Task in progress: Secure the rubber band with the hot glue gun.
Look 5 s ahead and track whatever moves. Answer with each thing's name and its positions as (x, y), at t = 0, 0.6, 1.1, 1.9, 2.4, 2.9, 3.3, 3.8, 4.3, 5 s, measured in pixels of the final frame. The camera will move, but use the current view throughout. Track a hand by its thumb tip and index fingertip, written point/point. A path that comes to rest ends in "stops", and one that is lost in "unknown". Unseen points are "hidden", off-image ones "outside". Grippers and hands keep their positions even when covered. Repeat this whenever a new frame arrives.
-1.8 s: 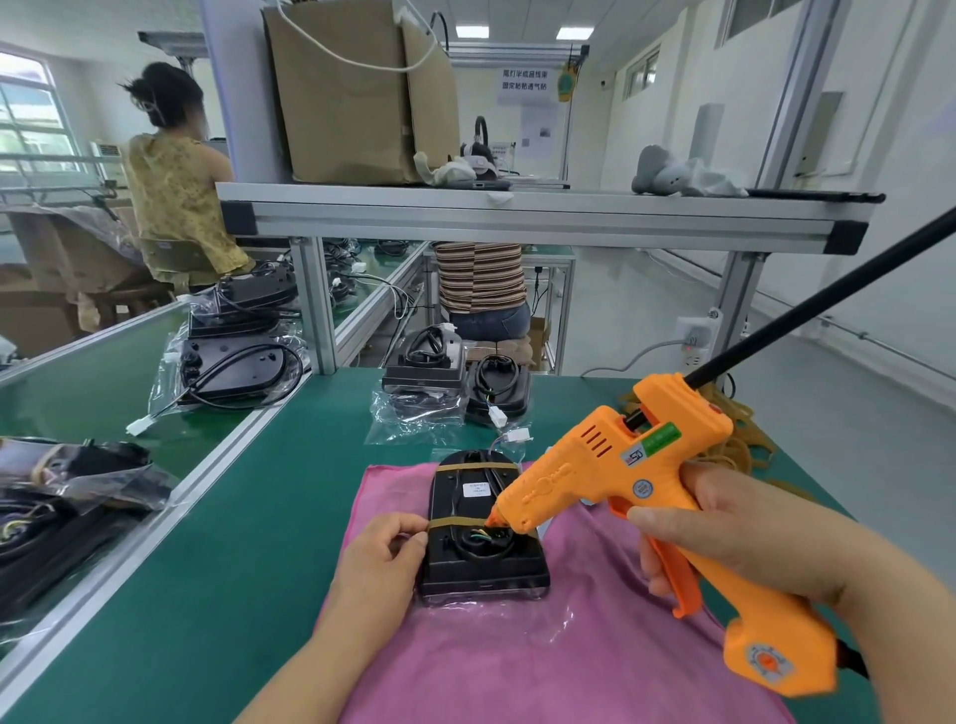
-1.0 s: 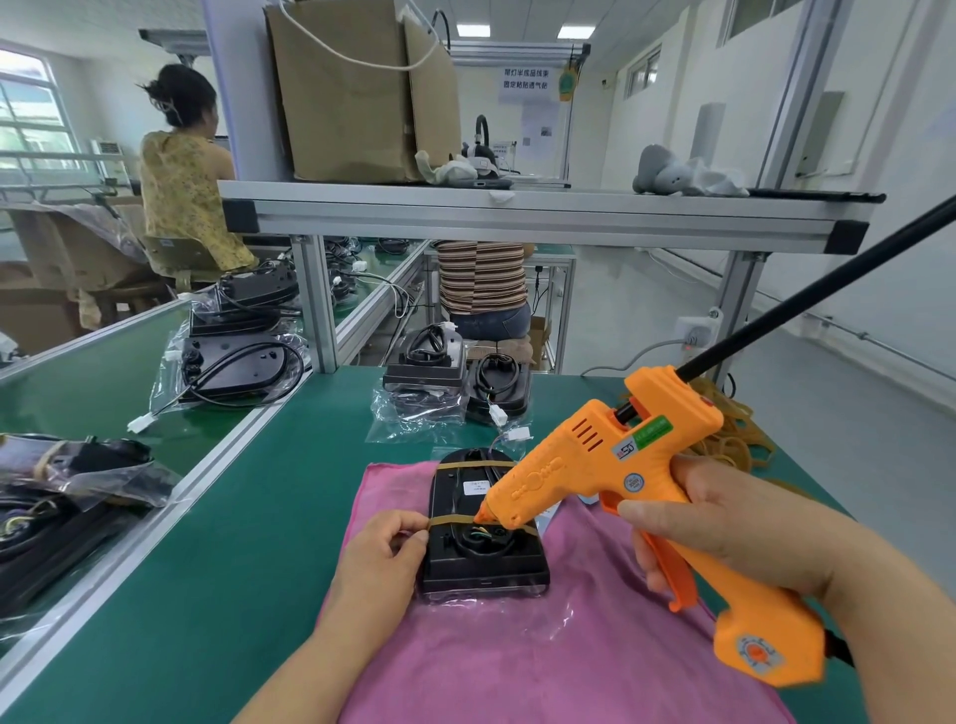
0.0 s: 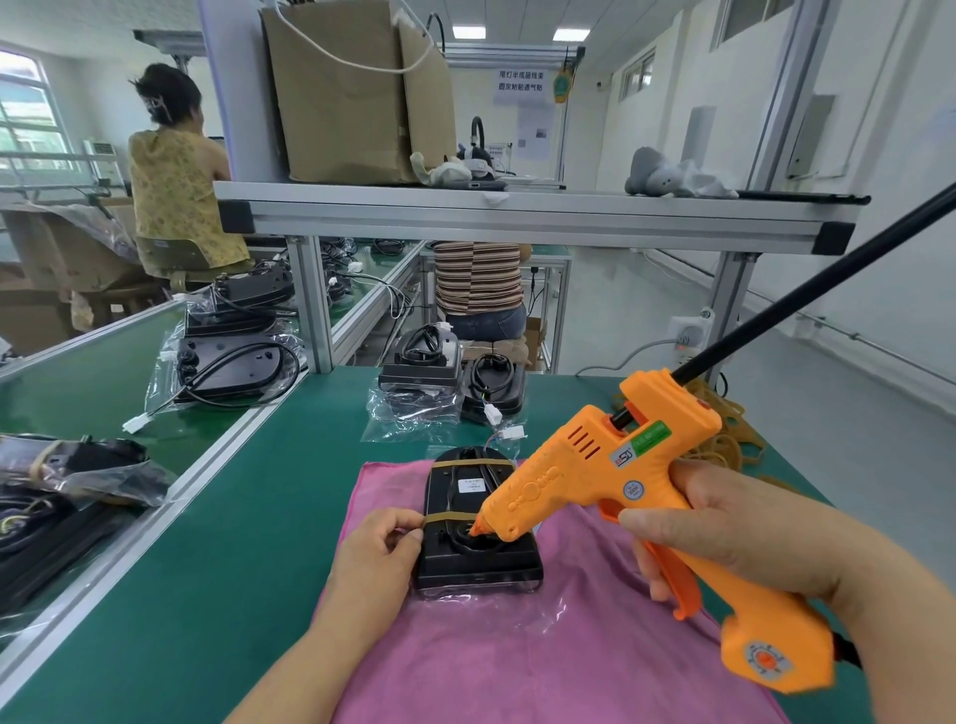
orange hot glue gun: (645, 476) (641, 473) (641, 467) (649, 467) (646, 468) (656, 472) (652, 468) (703, 470) (707, 536) (683, 561)
right hand: (616, 524)/(620, 526) (611, 515)/(622, 539) (610, 507)/(622, 522) (618, 503)/(620, 507) (612, 500)/(629, 527) (621, 504)/(612, 494) (620, 502)/(625, 506) (686, 455)/(655, 478) (696, 511)/(686, 525) (647, 479)/(654, 512)

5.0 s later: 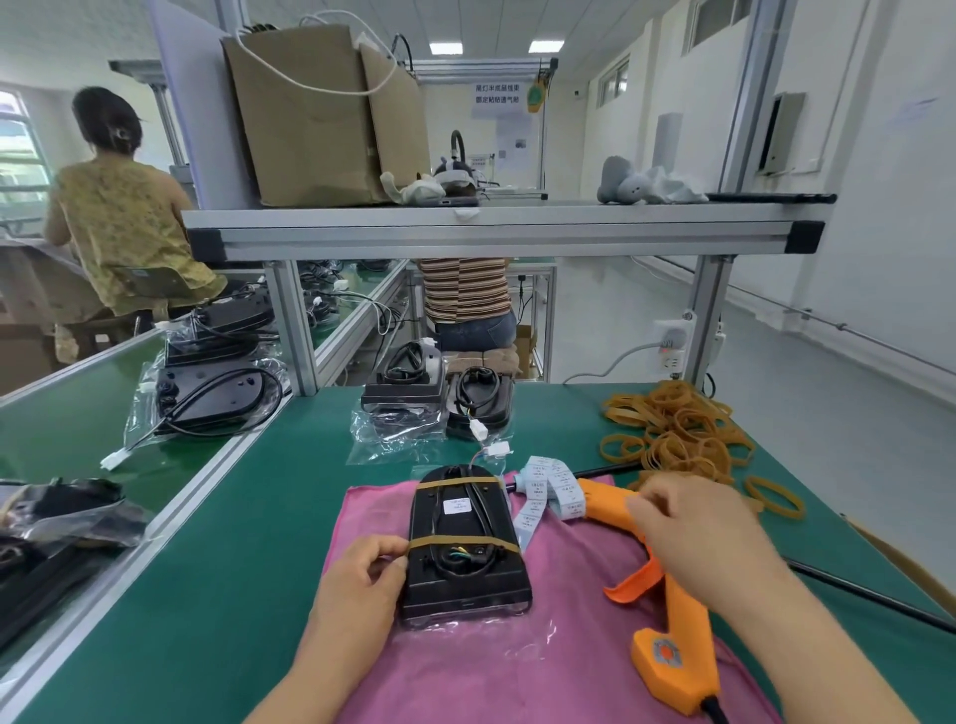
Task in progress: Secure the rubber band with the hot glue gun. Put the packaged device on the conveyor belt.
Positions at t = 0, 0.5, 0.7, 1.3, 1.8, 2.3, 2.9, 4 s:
orange hot glue gun: (672, 575) (674, 536) stops
black device with rubber bands: (463, 545) (455, 541) (450, 520) (394, 429) (283, 431) (28, 460) outside outside
left hand: (402, 563)/(420, 557) (418, 498)/(430, 547) (400, 492)/(419, 498) (355, 415)/(391, 424) (227, 422)/(252, 422) outside outside outside
right hand: (631, 492)/(639, 526) (487, 495)/(495, 526) (515, 475)/(476, 496) (466, 394)/(431, 385) (305, 421)/(303, 398) (55, 415)/(88, 386) outside outside

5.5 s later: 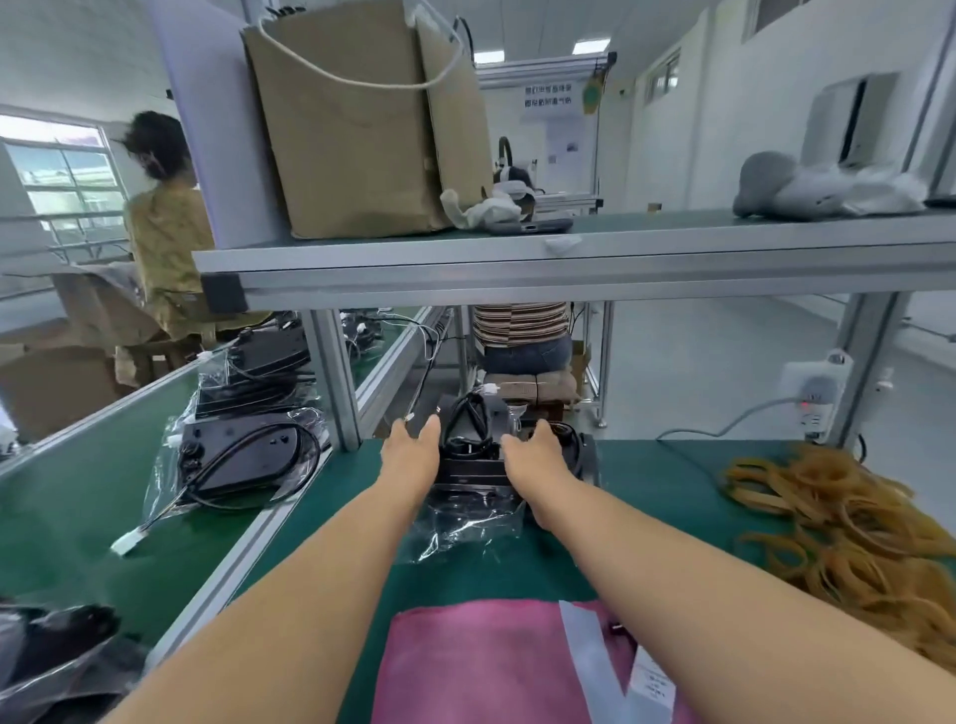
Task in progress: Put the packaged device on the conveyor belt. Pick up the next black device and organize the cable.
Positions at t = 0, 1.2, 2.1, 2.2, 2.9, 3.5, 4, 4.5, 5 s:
black device with loose cable: (474, 448) (530, 530) (583, 710) (583, 708) outside outside outside stops
left hand: (431, 414)/(401, 416) (455, 559)/(473, 517) outside outside outside (552, 687)/(542, 697) (534, 659)/(545, 674) (527, 649)/(537, 657) (513, 655)/(524, 658)
right hand: (509, 437)/(538, 421) (596, 525)/(602, 515) outside/(587, 662) outside/(589, 667) (614, 712)/outside outside/(610, 723) (554, 723)/(598, 675) (586, 692)/(617, 712) outside/(556, 692)

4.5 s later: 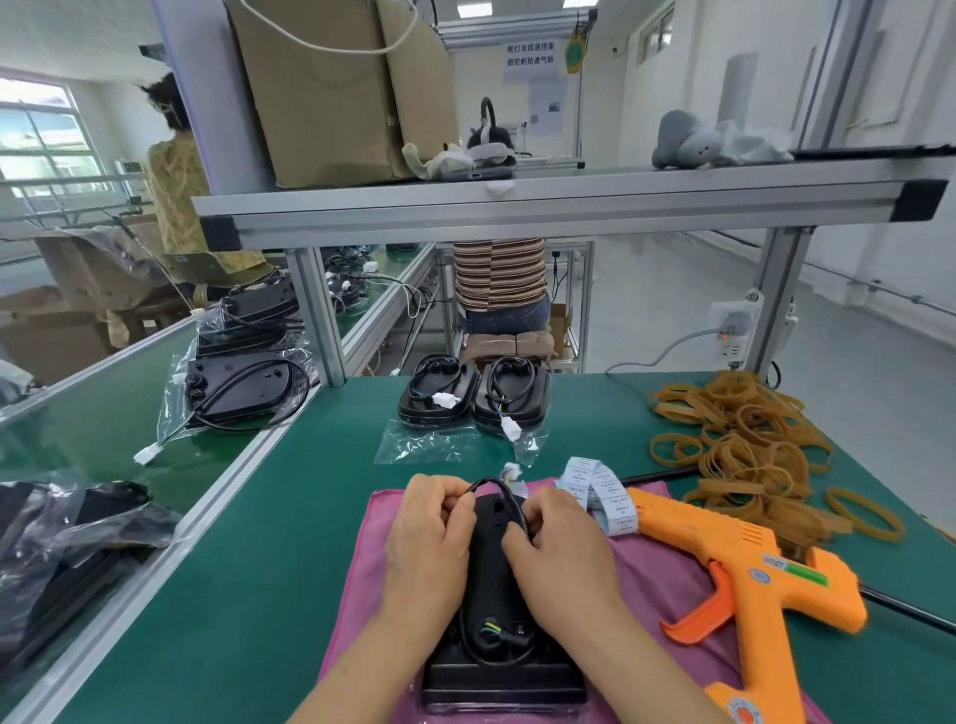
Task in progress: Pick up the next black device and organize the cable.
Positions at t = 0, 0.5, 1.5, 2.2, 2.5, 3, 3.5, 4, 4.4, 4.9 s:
left hand: (467, 495)/(472, 497) (457, 501)/(463, 500) (456, 488)/(460, 487) (471, 499)/(487, 487) (462, 500)/(481, 502) (471, 533)/(464, 532) (478, 537)/(471, 523) (481, 538)/(479, 513) (479, 538)/(480, 504) (479, 538)/(488, 498)
right hand: (508, 521)/(527, 529) (491, 542)/(485, 520) (542, 496)/(555, 518) (552, 461)/(559, 480) (559, 470)/(562, 495) (598, 459)/(593, 487) (570, 532)/(578, 551) (518, 506)/(532, 518) (506, 528)/(533, 526) (507, 524)/(495, 505)

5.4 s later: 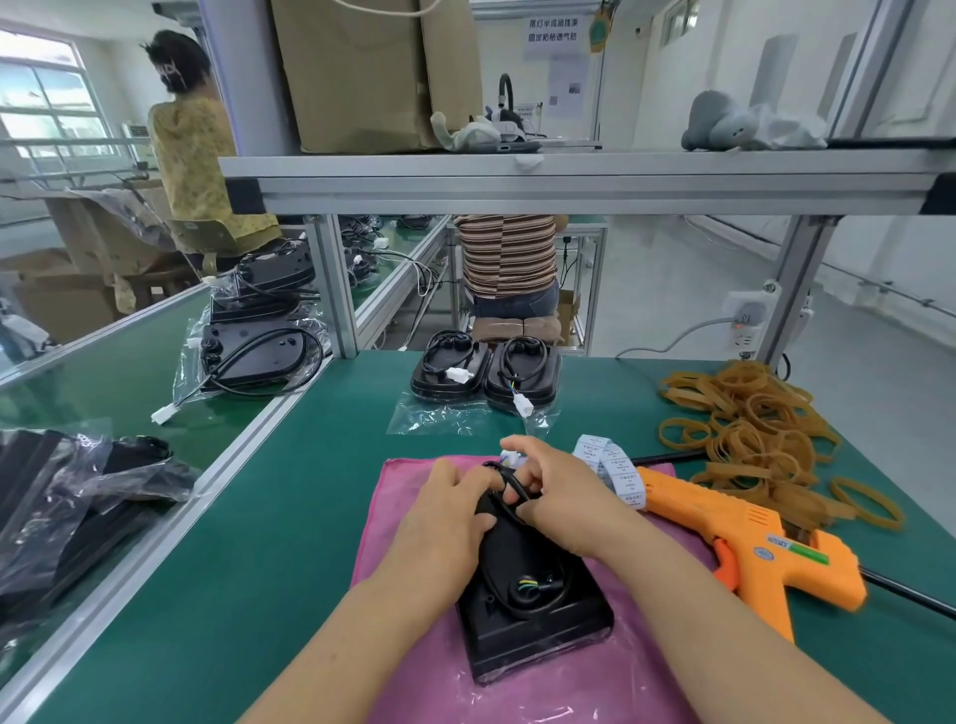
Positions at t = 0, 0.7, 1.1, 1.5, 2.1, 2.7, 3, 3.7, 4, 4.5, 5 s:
black device with loose cable: (529, 579) (529, 578) (529, 576) (526, 574) (521, 572) (519, 569) (519, 568) (513, 566) (519, 584) (512, 565) (510, 567)
strip of white labels: (609, 466) (609, 466) (609, 466) (609, 466) (609, 466) (609, 466) (609, 466) (588, 469) (608, 461) (601, 463) (591, 468)
left hand: (490, 510)/(510, 473) (505, 499)/(493, 493) (485, 505)/(480, 482) (479, 487)/(477, 461) (476, 483)/(504, 466) (469, 468)/(488, 455) (472, 461)/(484, 467) (481, 449)/(480, 432) (568, 456)/(561, 454) (555, 462)/(548, 456) (468, 493)/(493, 462)
right hand: (524, 508)/(493, 442) (503, 520)/(512, 475) (514, 509)/(517, 464) (496, 487)/(502, 450) (506, 481)/(489, 463) (511, 475)/(486, 452) (503, 459)/(492, 472) (575, 420)/(565, 418) (619, 427)/(606, 435) (581, 494)/(583, 499) (588, 490)/(599, 489)

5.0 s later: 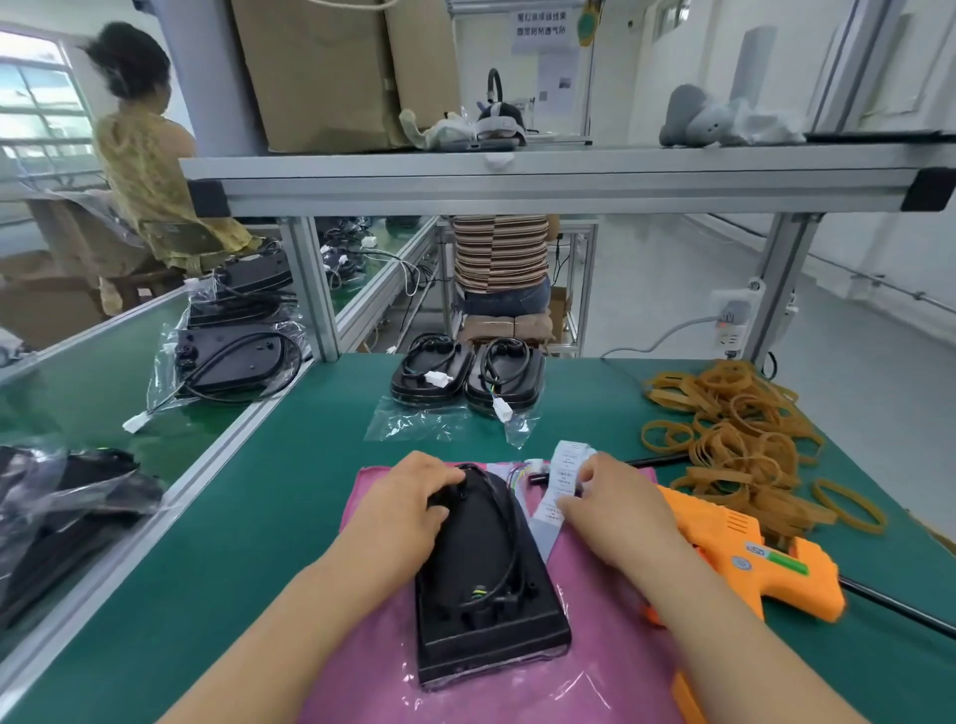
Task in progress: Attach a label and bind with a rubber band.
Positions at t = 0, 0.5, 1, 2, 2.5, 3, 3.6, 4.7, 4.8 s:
black device with loose cable: (484, 579) (483, 579) (476, 567) (471, 568) (460, 557) (459, 556) (470, 563) stops
small white label: hidden hidden hidden hidden hidden hidden hidden (465, 451) (460, 476)
left hand: (440, 503)/(466, 470) (444, 500)/(465, 467) (430, 494)/(446, 459) (449, 476)/(458, 467) (452, 458)/(468, 446) (444, 440)/(464, 428) (541, 470)/(551, 461) (456, 455)/(453, 447) (447, 480)/(445, 459)
right hand: (564, 498)/(575, 497) (508, 543)/(519, 514) (515, 587)/(498, 530) (502, 564)/(497, 535) (490, 559)/(489, 539) (590, 494)/(590, 511) (546, 480)/(556, 481) (598, 441)/(616, 444) (579, 443)/(601, 416)

